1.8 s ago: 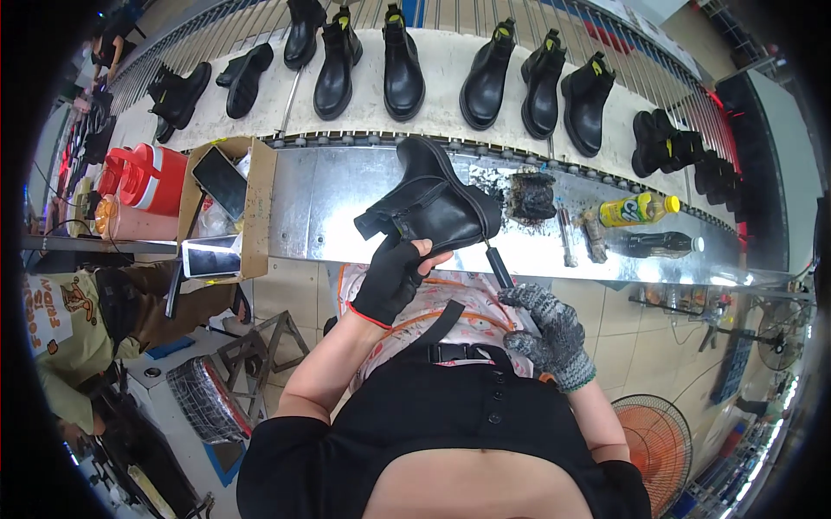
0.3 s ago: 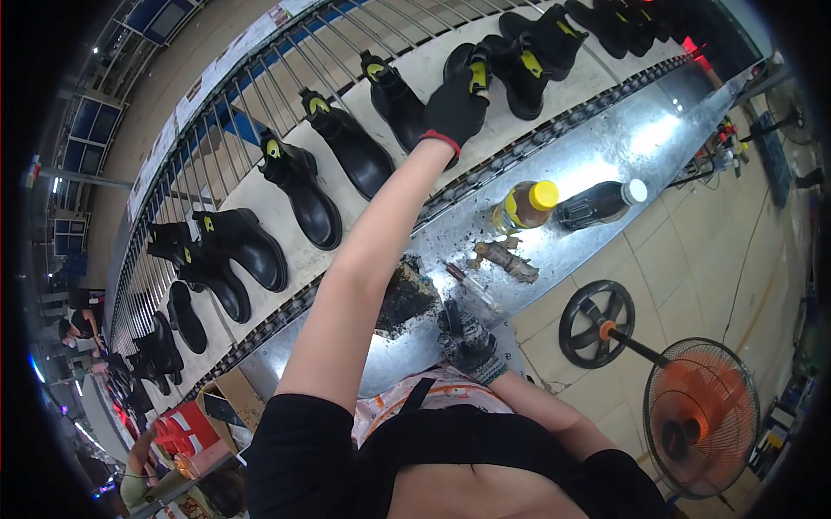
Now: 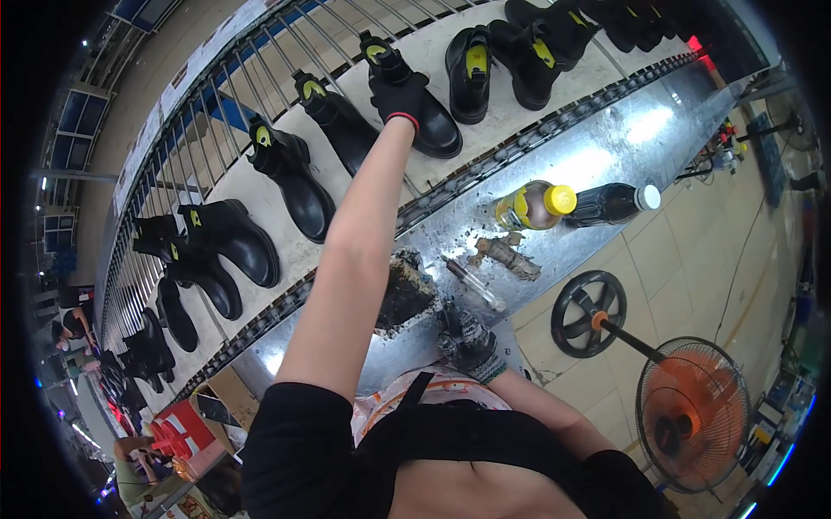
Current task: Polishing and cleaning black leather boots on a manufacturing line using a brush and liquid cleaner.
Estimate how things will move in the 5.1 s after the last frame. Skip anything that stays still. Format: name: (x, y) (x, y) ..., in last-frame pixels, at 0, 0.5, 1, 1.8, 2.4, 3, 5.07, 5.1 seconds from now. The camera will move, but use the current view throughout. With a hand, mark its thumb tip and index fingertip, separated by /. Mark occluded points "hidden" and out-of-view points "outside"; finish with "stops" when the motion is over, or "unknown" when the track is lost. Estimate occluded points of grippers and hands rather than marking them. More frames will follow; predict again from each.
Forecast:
black leather ankle boot: (415, 106) (378, 154) (299, 361) (296, 389) (293, 406) (291, 404) (298, 334) (299, 332)
black-tipped applicator brush: (452, 319) (461, 302) (447, 312) (447, 332) (342, 394) (328, 402) (392, 357) (392, 355)
left hand: (424, 77)/(381, 69) (325, 129)/(350, 105) (284, 361)/(275, 343) (212, 373)/(263, 385) (221, 400)/(282, 398) (220, 394)/(279, 395) (216, 340)/(236, 318) (220, 334)/(236, 314)
right hand: (438, 339)/(440, 307) (446, 323)/(447, 299) (443, 335)/(446, 308) (451, 343)/(453, 334) (386, 412)/(340, 401) (371, 427)/(325, 399) (423, 333)/(389, 344) (427, 328)/(391, 341)

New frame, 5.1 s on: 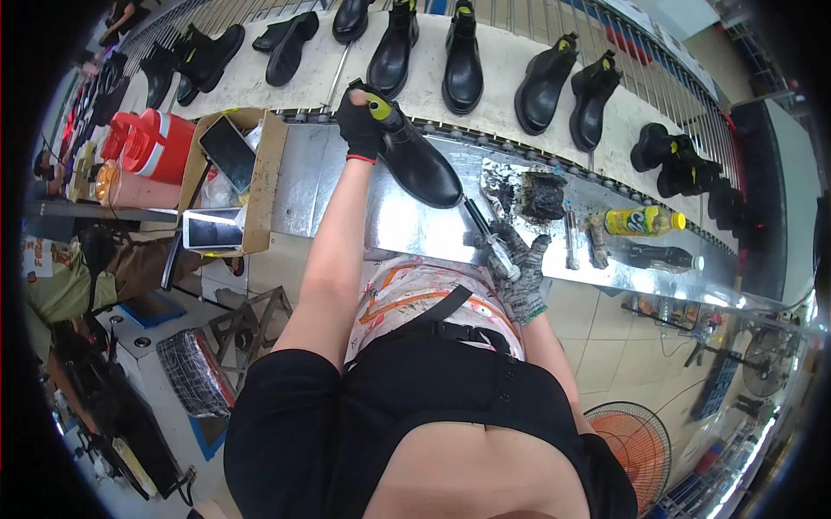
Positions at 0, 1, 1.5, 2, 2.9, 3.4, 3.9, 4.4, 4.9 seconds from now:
black leather ankle boot: (413, 156) (435, 193) (447, 200) (458, 198) (506, 152) (651, 135) (653, 129) (642, 131) (649, 138)
black-tipped applicator brush: (490, 237) (501, 232) (498, 252) (518, 276) (536, 242) (534, 235) (523, 248) stops
left hand: (356, 83)/(367, 91) (409, 206)/(367, 183) (428, 239)/(421, 209) (446, 230)/(438, 208) (459, 168)/(465, 165) (643, 129)/(637, 123) (646, 154)/(639, 120) (621, 161)/(625, 136) (625, 122)/(598, 82)
right hand: (551, 234)/(495, 227) (552, 226)/(509, 218) (550, 245)/(504, 238) (543, 289)/(521, 280) (516, 260)/(527, 244) (525, 246)/(527, 234) (510, 256)/(522, 236) (509, 263)/(515, 237) (507, 266)/(517, 239)

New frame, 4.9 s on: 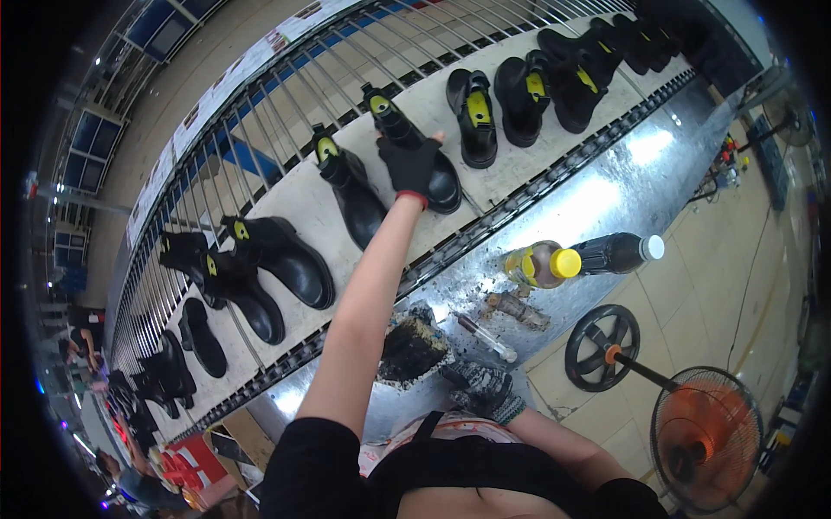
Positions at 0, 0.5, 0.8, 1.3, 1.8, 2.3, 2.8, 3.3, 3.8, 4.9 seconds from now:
black leather ankle boot: (415, 153) (393, 197) (311, 359) (329, 394) (333, 386) (307, 453) (316, 458) (320, 458) (318, 458) (290, 412)
black-tipped applicator brush: (454, 374) (466, 360) (473, 337) (476, 367) (461, 384) (444, 383) (382, 455) (366, 459) (362, 461) (378, 434)
left hand: (440, 134)/(378, 128) (371, 182)/(376, 163) (304, 371)/(293, 345) (271, 406)/(270, 396) (253, 345)/(289, 347) (258, 491)/(295, 457) (268, 503)/(309, 470) (270, 504)/(315, 471) (263, 496)/(304, 463) (218, 416)/(247, 408)
right hand: (449, 397)/(440, 369) (457, 375)/(453, 346) (460, 360)/(463, 344) (467, 380)/(470, 357) (462, 399)/(470, 364) (457, 405)/(460, 393) (414, 477)/(381, 451) (407, 474)/(367, 466) (408, 482)/(366, 462) (382, 445)/(379, 420)

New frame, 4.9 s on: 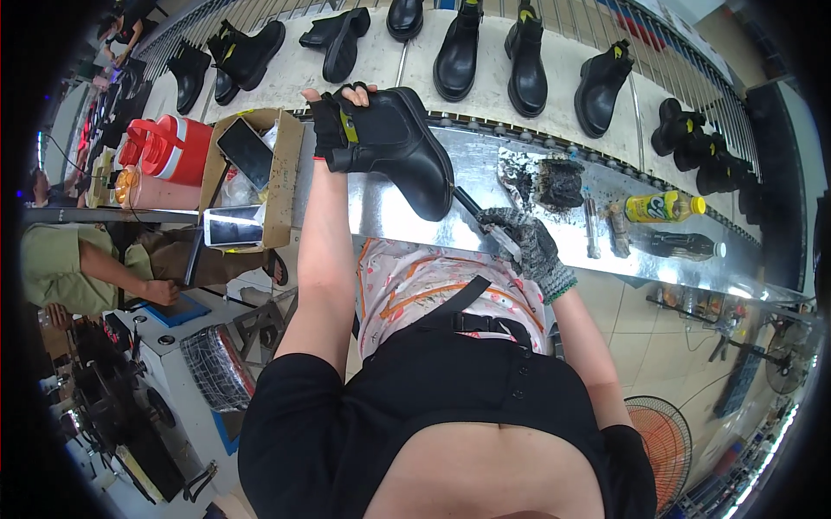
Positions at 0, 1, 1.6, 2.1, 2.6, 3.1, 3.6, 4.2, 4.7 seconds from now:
black leather ankle boot: (396, 145) (413, 149) (440, 184) (451, 192) (445, 197) (454, 192) (443, 183) (645, 106) (664, 114)
black-tipped applicator brush: (488, 223) (508, 218) (509, 215) (499, 226) (504, 248) (523, 280) (559, 260) (557, 237) (547, 245)
left hand: (299, 92)/(353, 106) (370, 110)/(354, 98) (427, 199)/(377, 187) (433, 229)/(399, 203) (428, 252)/(424, 230) (447, 240)/(437, 221) (430, 216)/(433, 190) (605, 101)/(605, 96) (662, 131)/(652, 112)
right hand: (506, 228)/(484, 218) (560, 206)/(513, 205) (513, 221)/(511, 200) (503, 239)/(500, 218) (532, 234)/(505, 234) (546, 291)/(526, 278) (558, 289)/(571, 250) (542, 237)/(547, 235) (535, 248)/(546, 230)

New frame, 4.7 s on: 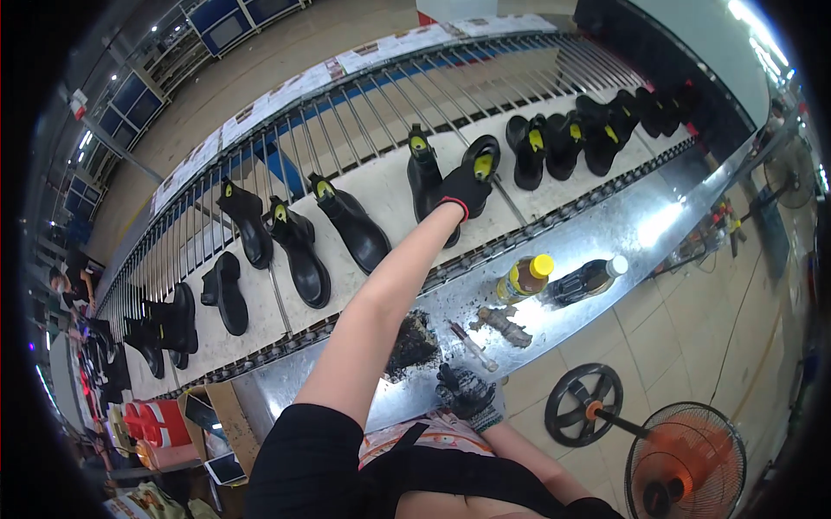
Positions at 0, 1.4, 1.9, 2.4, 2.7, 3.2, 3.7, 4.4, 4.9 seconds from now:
black leather ankle boot: (479, 166) (496, 170) stops
black leather ankle boot: (428, 182) (308, 403) (304, 409) (287, 432) (291, 433) (291, 433) (293, 433) (283, 409) (282, 404)
black-tipped applicator brush: (449, 380) (461, 361) (447, 389) (446, 375) (387, 402) (351, 418) (344, 420) (334, 422) (355, 423)
left hand: (492, 182)/(475, 168) (301, 394)/(282, 379) (239, 346)/(279, 362) (224, 403)/(279, 423) (231, 394)/(286, 420) (227, 397)/(286, 418) (230, 395)/(287, 416) (213, 383)/(252, 405) (212, 385)/(247, 402)
right hand: (439, 390)/(439, 369) (446, 376)/(456, 357) (444, 402)/(452, 373) (454, 391)/(456, 381) (404, 444)/(399, 385) (387, 438)/(347, 423) (374, 447)/(344, 423) (344, 427)/(336, 418) (358, 428)/(356, 417)

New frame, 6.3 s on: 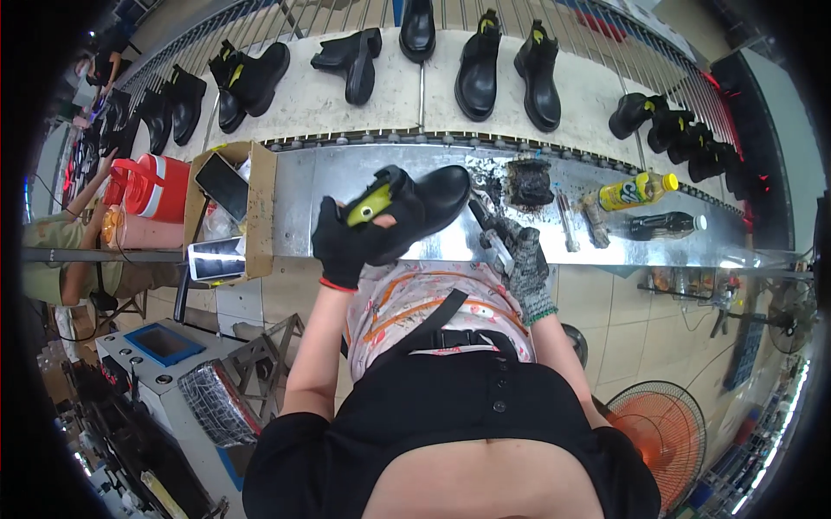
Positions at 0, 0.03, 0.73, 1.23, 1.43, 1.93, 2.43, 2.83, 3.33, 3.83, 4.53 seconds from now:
black leather ankle boot: (409, 210) (412, 212) (436, 221) (450, 208) (448, 199) (472, 149) (603, 94) (606, 100) stops
black leather ankle boot: (539, 80) (539, 80) (539, 80) (539, 80) (539, 80) (539, 80) (539, 80) (633, 68) (589, 59) (383, 192) (345, 223)
black-tipped applicator brush: (490, 234) (489, 234) (499, 269) (526, 284) (524, 275) (535, 233) (520, 244) (524, 251) (530, 255) (537, 237) (542, 246)
left hand: (388, 216)/(339, 209) (392, 222)/(347, 219) (428, 262)/(424, 237) (440, 230)/(441, 218) (433, 213)/(438, 204) (445, 183)/(454, 178) (609, 97)/(598, 94) (574, 56)/(547, 31) (552, 96)/(545, 73) (418, 189)/(393, 151) (375, 115)/(392, 141)
right hand: (506, 227)/(489, 225) (502, 230)/(489, 226) (506, 279)/(499, 256) (541, 304)/(528, 283) (533, 308)/(525, 284) (523, 248)/(530, 232) (508, 254)/(518, 229) (510, 260)/(519, 232) (515, 257)/(526, 233) (522, 243)/(531, 233) (543, 238)/(554, 219)

